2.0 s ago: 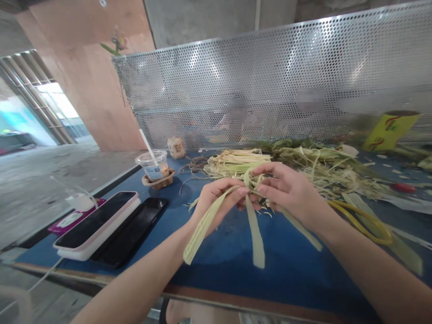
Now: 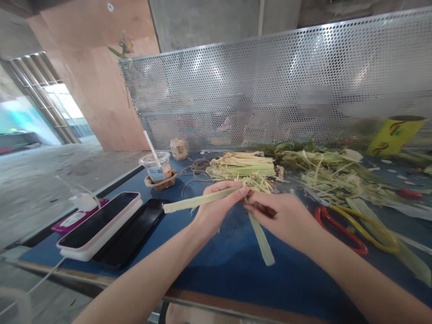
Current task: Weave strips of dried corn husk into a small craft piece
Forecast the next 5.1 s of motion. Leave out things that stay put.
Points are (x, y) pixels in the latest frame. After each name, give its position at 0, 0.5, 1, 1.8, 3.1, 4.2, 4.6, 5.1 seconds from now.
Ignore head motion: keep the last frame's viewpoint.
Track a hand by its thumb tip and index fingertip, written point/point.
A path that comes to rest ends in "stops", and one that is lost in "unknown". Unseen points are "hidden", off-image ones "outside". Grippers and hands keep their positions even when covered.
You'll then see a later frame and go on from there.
left hand: (247, 189)/(246, 187) (244, 186)/(243, 186) (239, 178)/(249, 183) (239, 179)/(251, 191) (247, 192)/(244, 186) (249, 197)/(248, 194) (244, 199)/(248, 193) (250, 204)/(256, 204)
right hand: (250, 207)/(255, 215) (257, 197)/(261, 203) (258, 196)/(257, 199) (246, 192)/(240, 184) (257, 190)/(256, 194) (261, 204)/(256, 206) (261, 197)/(253, 198) (255, 196)/(259, 203)

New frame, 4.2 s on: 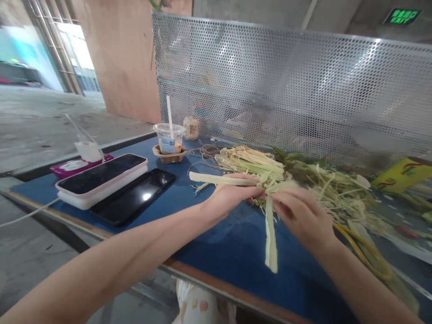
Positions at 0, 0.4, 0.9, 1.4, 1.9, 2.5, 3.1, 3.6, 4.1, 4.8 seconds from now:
woven corn husk piece with loose strips: (268, 190) (264, 187) (267, 193) (275, 195) (277, 196) (270, 193) (275, 191) (282, 194) (277, 193) (278, 196)
left hand: (266, 190)/(264, 187) (259, 191)/(264, 186) (264, 198)/(270, 200) (269, 203)/(275, 203) (276, 196)/(279, 204) (277, 201)/(276, 199) (283, 204)/(284, 199) (277, 179)/(277, 195) (281, 193)/(279, 207) (282, 205)/(280, 212)
right hand: (275, 201)/(270, 201) (277, 194)/(269, 193) (271, 191)/(272, 199) (273, 188)/(280, 187) (276, 187)/(289, 182) (276, 195)/(268, 194) (278, 192)/(277, 183) (284, 195)/(286, 191) (280, 196)/(284, 194) (281, 196)/(268, 187)

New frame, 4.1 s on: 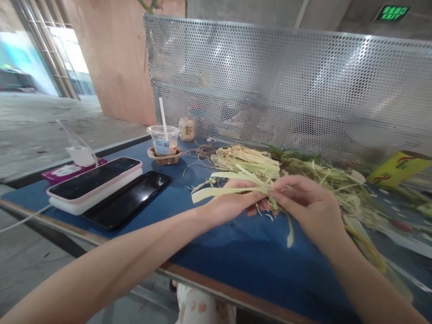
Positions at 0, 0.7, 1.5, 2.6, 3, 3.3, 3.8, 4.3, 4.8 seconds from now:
left hand: (273, 191)/(272, 206) (274, 203)/(273, 210) (272, 205)/(274, 207) (278, 195)/(276, 197) (272, 200)/(271, 201) (267, 204)/(271, 203) (271, 196)/(269, 205) (270, 203)/(266, 211) (265, 198)/(270, 196)
right hand: (272, 194)/(276, 193) (274, 194)/(260, 186) (274, 186)/(277, 171) (276, 184)/(286, 183) (272, 188)/(280, 186) (270, 194)/(281, 193) (276, 182)/(295, 168) (253, 174)/(238, 170) (278, 199)/(272, 197)

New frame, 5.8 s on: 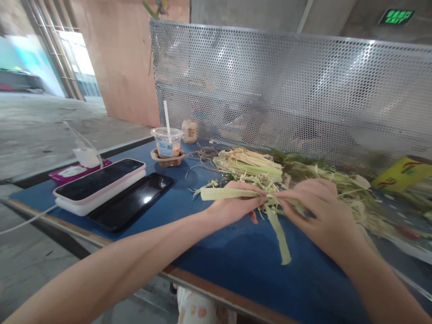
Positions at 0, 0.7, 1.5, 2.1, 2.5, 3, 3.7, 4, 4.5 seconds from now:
woven corn husk piece with loose strips: (271, 197) (266, 200) (269, 198) (273, 198) (274, 196) (274, 205) (302, 189) (318, 181) (276, 196)
left hand: (268, 199)/(272, 200) (266, 199)/(270, 201) (275, 210)/(273, 191) (276, 203)/(277, 178) (274, 201)/(274, 173) (274, 210)/(253, 160) (271, 208)/(267, 185) (247, 207)/(265, 191) (278, 211)/(272, 180)
right hand: (283, 201)/(277, 201) (278, 205)/(272, 206) (277, 200)/(274, 202) (280, 196)/(278, 199) (276, 201)/(284, 172) (271, 210)/(271, 197) (301, 191)/(302, 190) (317, 181)/(320, 184) (279, 199)/(281, 198)

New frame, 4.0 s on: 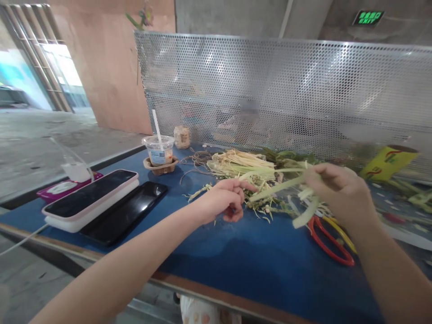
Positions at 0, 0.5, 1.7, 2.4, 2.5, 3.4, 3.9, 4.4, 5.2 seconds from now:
woven corn husk piece with loose strips: (304, 178) (266, 196) (258, 193) (262, 196) (262, 197) (269, 210) (272, 204) (258, 195) (265, 197)
left hand: (239, 209)/(256, 192) (268, 210)/(261, 181) (265, 203)/(262, 179) (268, 202)/(256, 207) (270, 203)/(257, 207) (277, 207)/(272, 229) (275, 209)/(270, 225) (261, 187)/(256, 210) (261, 186)/(255, 202)
right hand: (303, 178)/(306, 181) (269, 198)/(270, 197) (269, 198)/(262, 193) (278, 202)/(268, 191) (276, 204)/(266, 196) (264, 198)/(259, 207) (259, 196)/(265, 192) (272, 186)/(278, 194) (276, 207)/(286, 224)

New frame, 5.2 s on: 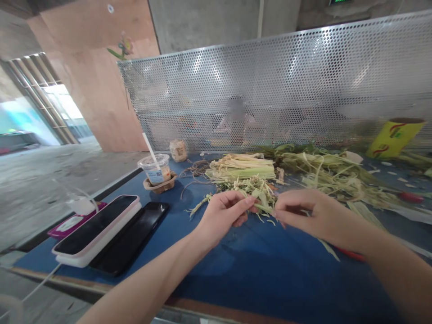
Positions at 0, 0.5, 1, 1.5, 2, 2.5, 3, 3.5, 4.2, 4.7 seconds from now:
woven corn husk piece with loose strips: (261, 203) (253, 200) (251, 202) (258, 202) (261, 201) (261, 199) (261, 202) (258, 195) (254, 197) (257, 201)
left hand: (254, 194)/(252, 210) (254, 197)/(252, 193) (244, 187)/(244, 179) (257, 207)/(251, 182) (261, 213)/(256, 187) (244, 191)/(244, 202) (261, 211)/(260, 216) (248, 192)/(254, 188) (264, 202)/(255, 200) (267, 206)/(258, 210)
right hand: (273, 213)/(286, 229) (253, 211)/(249, 190) (250, 207)/(256, 220) (253, 204)/(256, 204) (258, 197)/(263, 202) (259, 200)/(270, 208) (259, 196)/(265, 201) (264, 188)/(255, 195) (256, 193)/(255, 210) (263, 191)/(257, 204)

